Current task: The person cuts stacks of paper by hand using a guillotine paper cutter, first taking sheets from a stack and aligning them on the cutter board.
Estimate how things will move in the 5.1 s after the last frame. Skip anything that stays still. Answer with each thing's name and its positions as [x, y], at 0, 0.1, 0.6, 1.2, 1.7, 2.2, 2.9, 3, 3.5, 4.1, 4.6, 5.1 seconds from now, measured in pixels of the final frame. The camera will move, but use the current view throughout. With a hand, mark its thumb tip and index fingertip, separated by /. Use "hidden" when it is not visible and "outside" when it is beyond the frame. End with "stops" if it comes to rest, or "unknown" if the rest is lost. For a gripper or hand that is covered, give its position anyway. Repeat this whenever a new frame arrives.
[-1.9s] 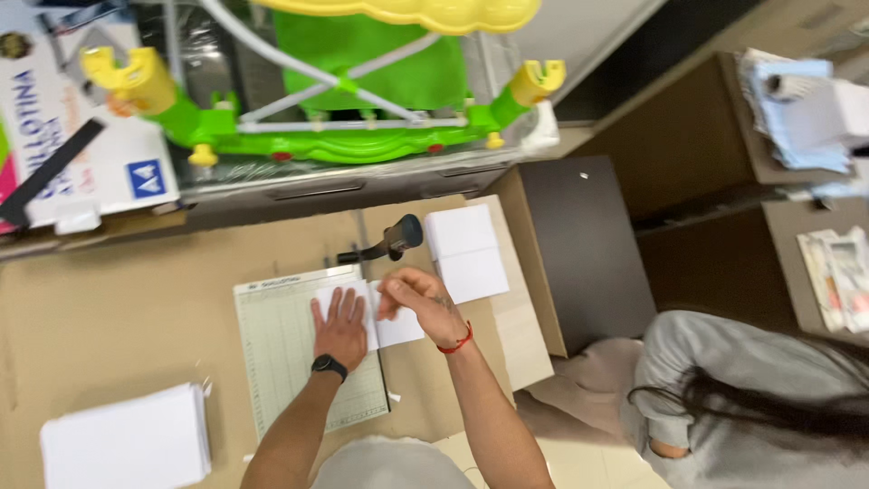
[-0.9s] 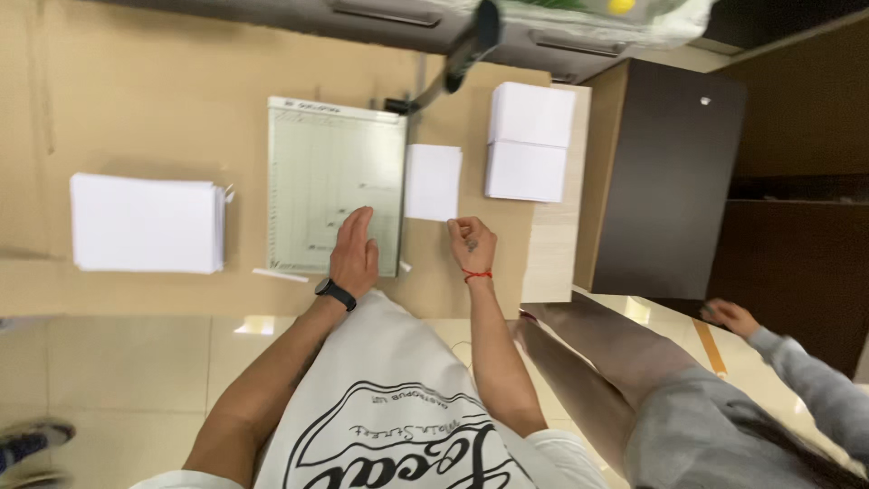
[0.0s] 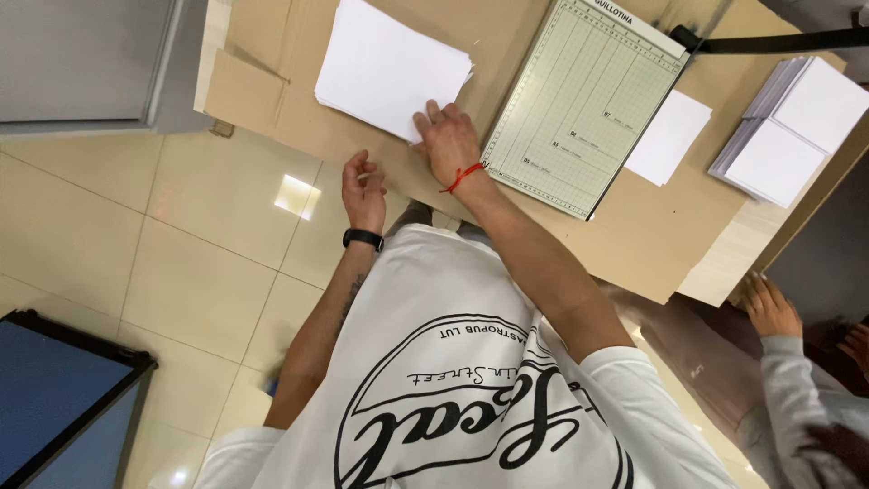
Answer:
batch of white paper sheets: [392, 71] [392, 71] [390, 72] [388, 68] [389, 68] [388, 72] [439, 83] [467, 79] [551, 181] [588, 191] [609, 163] [616, 161]
left hand: [376, 174]/[364, 152] [374, 165]/[363, 141] [372, 142]/[358, 107] [364, 134]/[349, 99] [365, 134]/[350, 99] [360, 125]/[339, 113] [442, 114]/[441, 108] [455, 126]/[456, 123] [522, 189]/[526, 190] [544, 168]/[548, 175] [577, 144]/[592, 133] [582, 133]/[585, 137]
right hand: [417, 146]/[416, 118] [417, 142]/[417, 120] [414, 145]/[417, 112] [409, 141]/[419, 118] [414, 143]/[420, 119] [416, 144]/[414, 123] [445, 153]/[447, 134] [461, 170]/[467, 147] [596, 214]/[655, 185] [626, 212]/[626, 199] [631, 189]/[643, 176] [630, 184]/[640, 179]

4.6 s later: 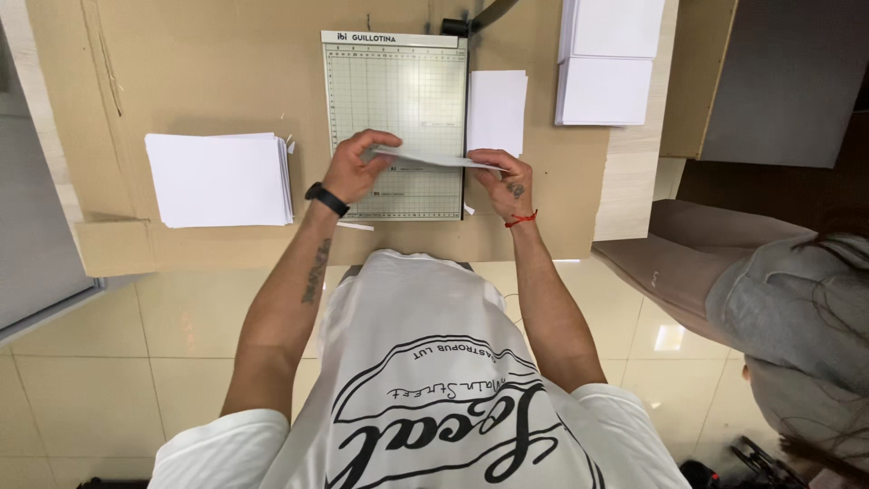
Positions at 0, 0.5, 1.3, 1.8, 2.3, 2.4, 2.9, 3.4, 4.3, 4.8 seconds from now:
batch of white paper sheets: [434, 159] [446, 152] [459, 112] [462, 102] stops
left hand: [394, 157]/[400, 141] [398, 144]/[403, 146] [409, 115]/[407, 83] [434, 118]/[437, 82] [434, 119]/[436, 82] [436, 117]/[438, 81] stops
right hand: [470, 171]/[470, 157] [474, 166]/[480, 156] [494, 143]/[496, 154] [499, 135]/[500, 142] stops

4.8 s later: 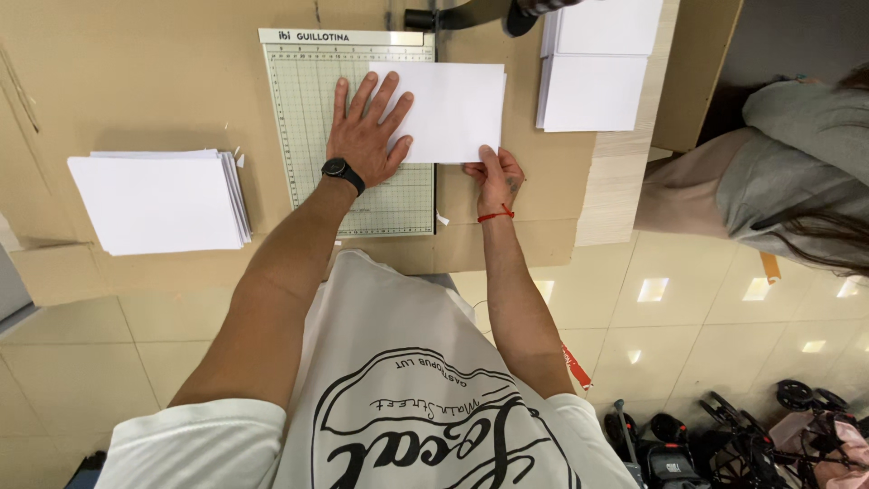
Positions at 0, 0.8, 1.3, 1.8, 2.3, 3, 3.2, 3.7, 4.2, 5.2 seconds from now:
black guillotine blade arm: [496, 11] [496, 11] [510, 8] [437, 196] [438, 173] [439, 194] [457, 181] [484, 44] stops
left hand: [411, 138]/[410, 93] [416, 130]/[422, 89] [418, 136]/[419, 90] [418, 131]/[423, 84] [420, 126]/[431, 84] [422, 126]/[435, 88] [424, 131]/[435, 93] [427, 126]/[440, 90] [449, 119]/[460, 80] [495, 250]/[518, 218]
right hand: [484, 145]/[484, 149] [489, 153]/[489, 155] [460, 45]/outside [437, 292]/[448, 260] [421, 265]/[425, 271] [423, 273]/[428, 290] [501, 230]/[437, 258] [460, 146]/[452, 158] [458, 145]/[461, 140] [516, 260]/[520, 257]

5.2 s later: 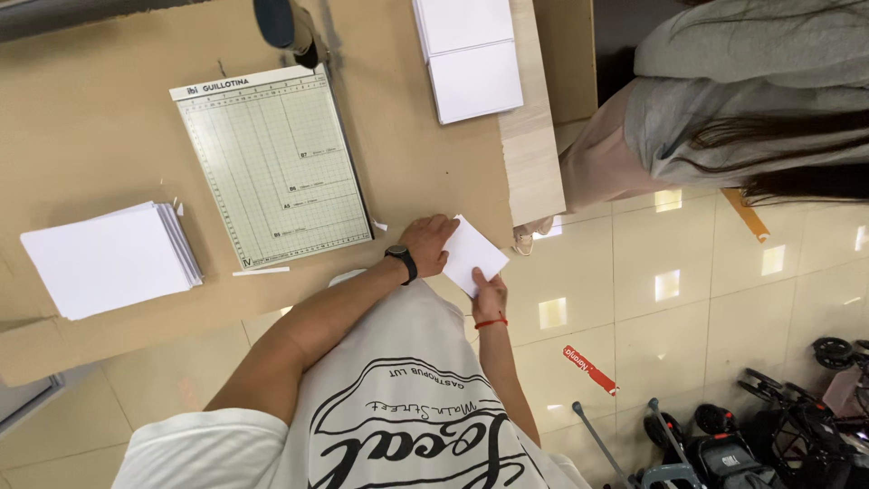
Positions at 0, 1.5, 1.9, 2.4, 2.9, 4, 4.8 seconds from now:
small cut white paper sheets: [471, 255] [316, 185] [321, 169] [448, 116] [476, 81] stops
left hand: [447, 254]/[461, 220] [293, 191]/[298, 182] [306, 181]/[302, 170] [342, 184]/[330, 161] [345, 204]/[337, 176] stops
right hand: [473, 261]/[478, 259] [335, 183]/[330, 172] [354, 184]/[357, 181] [460, 139]/[459, 145] [490, 103]/[486, 113] [488, 110]/[491, 109] [470, 142]/[468, 142]

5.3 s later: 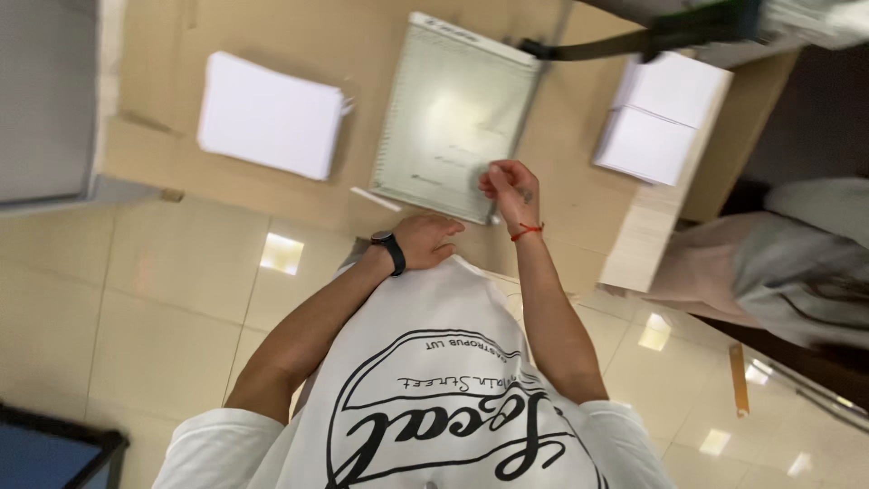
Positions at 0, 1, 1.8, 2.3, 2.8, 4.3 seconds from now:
batch of white paper sheets: hidden [261, 111] [267, 113] [266, 113] [263, 109] [442, 181]
left hand: [455, 246]/[465, 228] [258, 181]/[247, 158] [248, 170]/[240, 149] [247, 171]/[238, 149] [254, 169]/[252, 158] [425, 197]/[412, 174]
right hand: [492, 166]/[490, 164] [298, 171]/[297, 155] [305, 173]/[303, 152] [308, 171]/[307, 153] [307, 167]/[300, 162] [458, 183]/[464, 171]

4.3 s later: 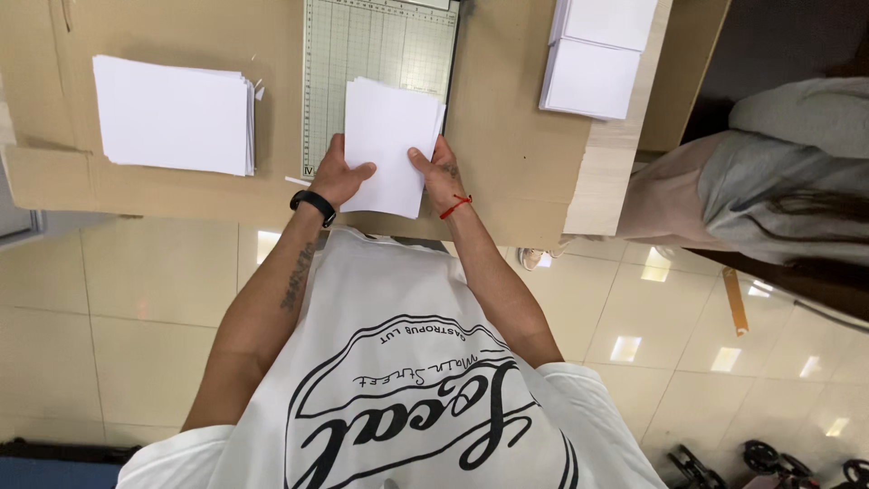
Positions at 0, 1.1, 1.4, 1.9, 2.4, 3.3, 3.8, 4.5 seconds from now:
batch of white paper sheets: [391, 147] [409, 112] [415, 110] [403, 118] [396, 121] [413, 107] stops
left hand: [376, 167]/[359, 145] [373, 106]/[384, 95] [378, 100]/[388, 92] [363, 109]/[362, 108] [362, 101]/[364, 101] [325, 82]/[351, 91] [349, 97]/[365, 101] [355, 108]/[367, 110]
right hand: [407, 146]/[413, 132] [437, 126]/[435, 109] [437, 123]/[440, 109] [406, 118]/[425, 127] [411, 128]/[444, 134] [428, 118]/[453, 126] stops

